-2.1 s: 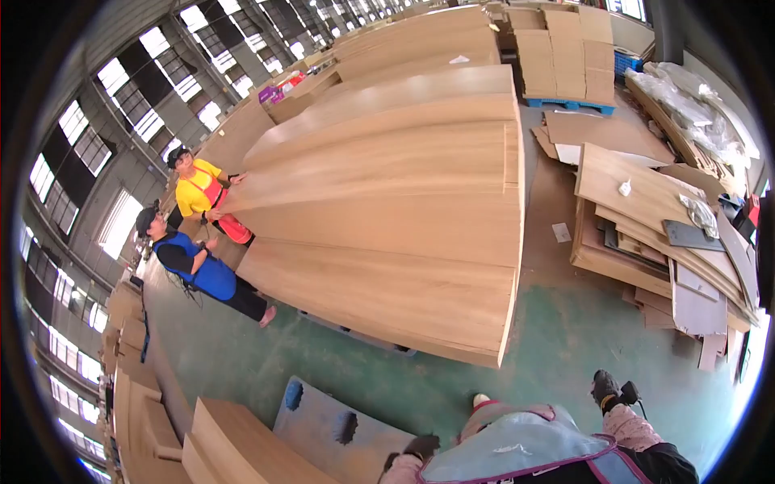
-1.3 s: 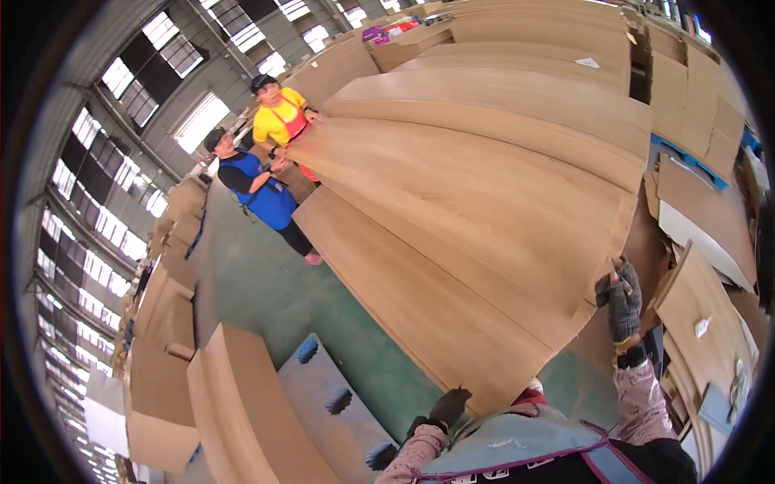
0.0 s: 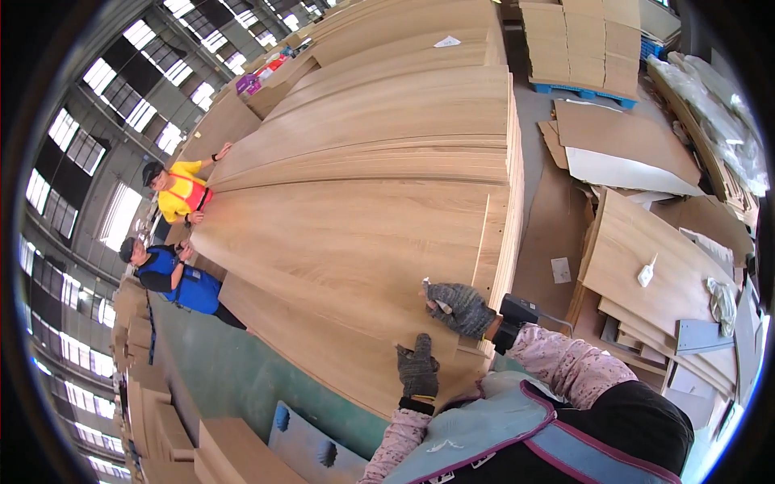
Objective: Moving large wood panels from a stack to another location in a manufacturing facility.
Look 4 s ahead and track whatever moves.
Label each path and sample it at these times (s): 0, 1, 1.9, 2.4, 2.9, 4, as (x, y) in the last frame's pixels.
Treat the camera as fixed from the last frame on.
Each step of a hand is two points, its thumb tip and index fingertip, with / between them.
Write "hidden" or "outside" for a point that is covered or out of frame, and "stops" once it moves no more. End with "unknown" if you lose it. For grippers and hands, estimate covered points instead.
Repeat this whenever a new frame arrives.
long light wood panel: (351, 248) (324, 287) (328, 290) (337, 314) (321, 361) outside
left hand: (426, 337)/(420, 341) (436, 380)/(434, 383) (438, 392)/(440, 395) (434, 403)/(432, 401) (412, 456)/(414, 448) outside
right hand: (436, 307)/(424, 295) (508, 232)/(510, 210) (505, 230)/(508, 209) (473, 227)/(476, 219) (441, 255)/(439, 247) outside

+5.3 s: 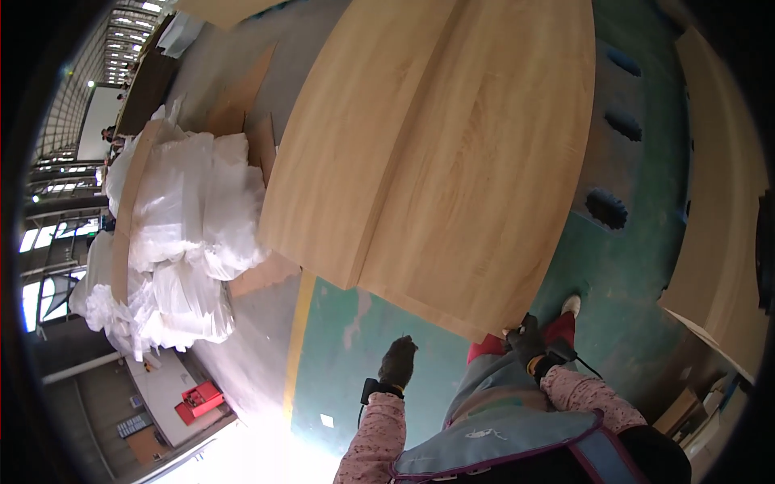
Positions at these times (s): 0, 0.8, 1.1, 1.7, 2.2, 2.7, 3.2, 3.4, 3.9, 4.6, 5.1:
long light wood panel: (490, 151) (473, 157) hidden hidden hidden hidden hidden hidden hidden hidden hidden
left hand: (412, 349)/(414, 344) (398, 339)/(398, 332) (398, 342)/(401, 341) (526, 272)/(526, 273) (644, 302)/(635, 296) (673, 259)/(670, 254) (713, 298)/(708, 293) (725, 306)/(718, 301) (754, 325)/(749, 322) unknown
right hand: (508, 330)/(520, 318) (469, 343)/(484, 329) (490, 338)/(502, 324) (607, 384)/(610, 382) (615, 401)/(612, 404) (650, 399)/(648, 400) (715, 406)/(714, 409) unknown

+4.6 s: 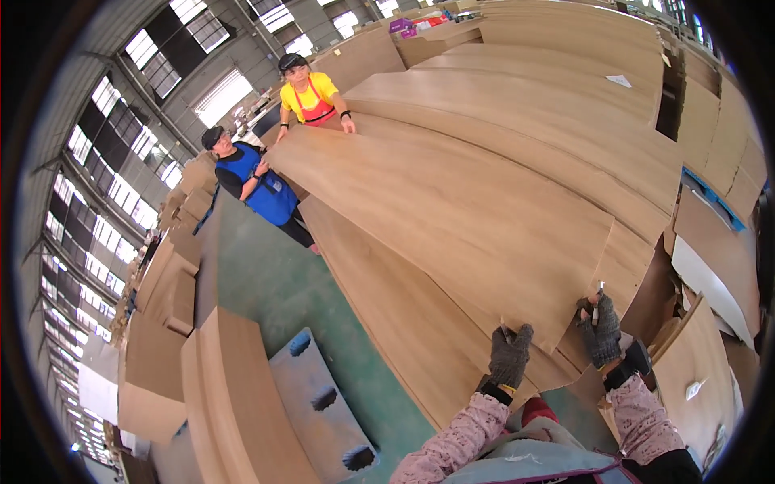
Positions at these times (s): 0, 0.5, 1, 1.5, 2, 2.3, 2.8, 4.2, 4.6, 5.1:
long light wood panel: (442, 218) (454, 210) (453, 206) (457, 206) (450, 209) (443, 218) (419, 250) (302, 459) (270, 477) outside
left hand: (528, 324)/(519, 333) (526, 334)/(517, 345) (520, 329)/(515, 339) (526, 329)/(519, 338) (528, 324)/(523, 328) (509, 337)/(504, 338) (444, 404)/(441, 397) outside outside outside
right hand: (585, 312)/(589, 302) (578, 328)/(580, 317) (591, 286)/(595, 273) (590, 233)/(591, 212) (585, 226)/(582, 201) (580, 221)/(582, 201) (554, 268)/(561, 246) outside outside outside

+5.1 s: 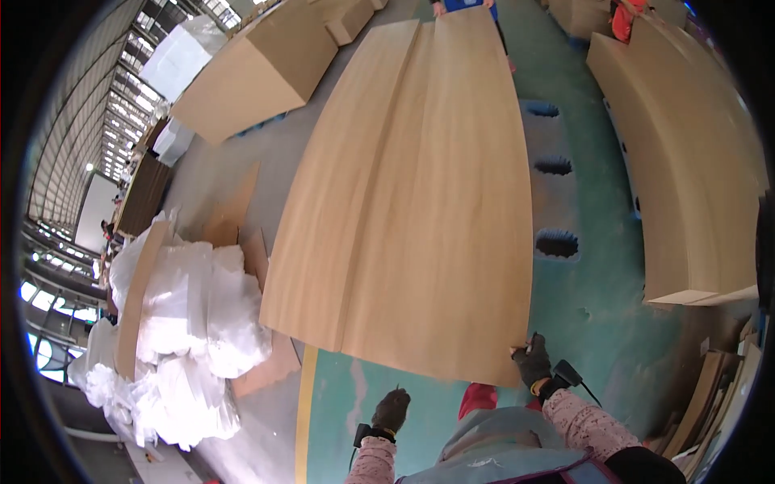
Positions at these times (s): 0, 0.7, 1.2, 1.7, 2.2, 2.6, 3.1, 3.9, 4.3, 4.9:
long light wood panel: (448, 194) (421, 219) (459, 95) stops
left hand: (409, 397)/(406, 391) (410, 375)/(407, 368) (408, 375)/(410, 374) (436, 363)/(430, 365) (532, 355)/(536, 351) (573, 326)/(571, 325) (663, 271)/(654, 271) (754, 258)/(751, 263) (755, 265)/(752, 266) (751, 268)/(747, 267)
right hand: (514, 351)/(530, 344) (456, 363)/(471, 356) (470, 362)/(477, 353) (571, 425)/(570, 427) (604, 448)/(600, 450) (642, 417)/(641, 419) (698, 388)/(700, 386) unknown

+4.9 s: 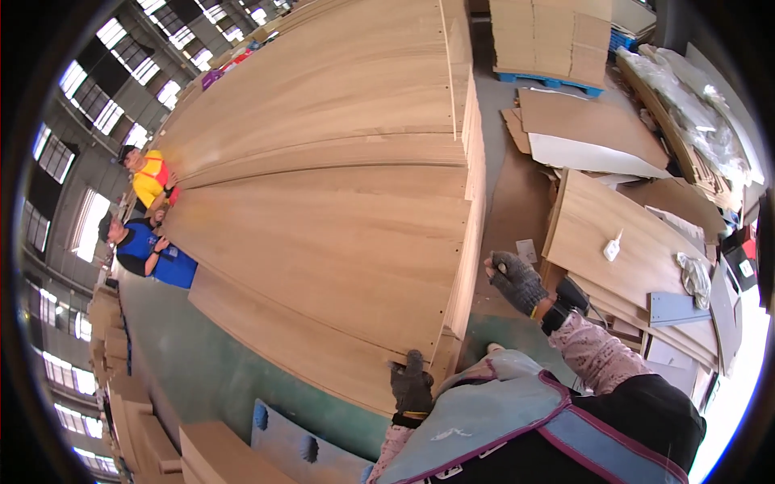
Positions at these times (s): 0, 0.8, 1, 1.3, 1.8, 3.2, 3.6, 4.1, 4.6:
left hand: (415, 352)/(412, 360) (414, 366)/(404, 362) (418, 362)/(409, 358) (420, 354)/(416, 347) (390, 349)/(412, 349) (408, 360)/(396, 351) (405, 363)/(400, 358) (379, 346)/(393, 345) (376, 359)/(392, 355)
right hand: (490, 273)/(492, 261) (473, 204)/(483, 185) (459, 190)/(466, 158) (450, 190)/(458, 151) (464, 242)/(456, 211) (465, 217)/(462, 196) (470, 160)/(471, 140) (463, 145)/(467, 132) (470, 136)/(471, 135)

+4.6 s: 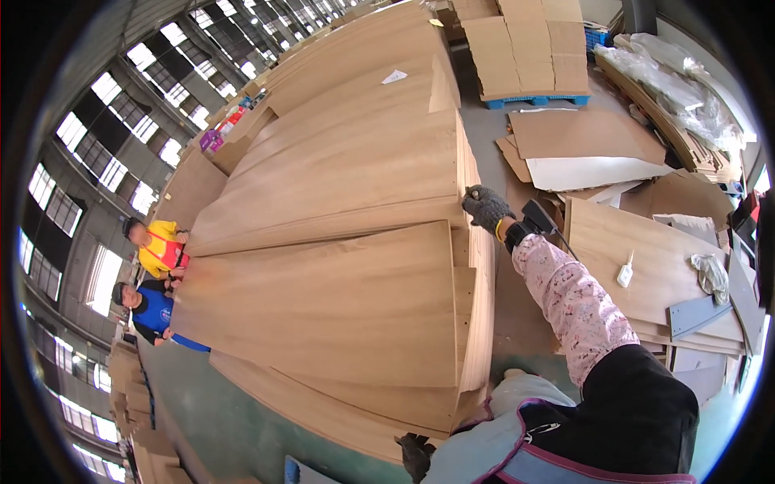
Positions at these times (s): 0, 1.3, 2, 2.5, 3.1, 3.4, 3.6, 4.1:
long light wood panel: (327, 302) (307, 314) (299, 331) (318, 342) (313, 374) (321, 408) (320, 418) (310, 460)
left hand: (395, 436)/(412, 427) (401, 433)/(408, 428) (403, 439)/(398, 440) (421, 431)/(416, 428) (419, 452)/(413, 445) outside outside outside
right hand: (464, 201)/(465, 198) (419, 247)/(414, 233) (420, 293)/(417, 281) (420, 282)/(418, 272) (407, 299)/(411, 284) (398, 327)/(403, 307) (393, 352)/(387, 330) (386, 436)/(379, 412)

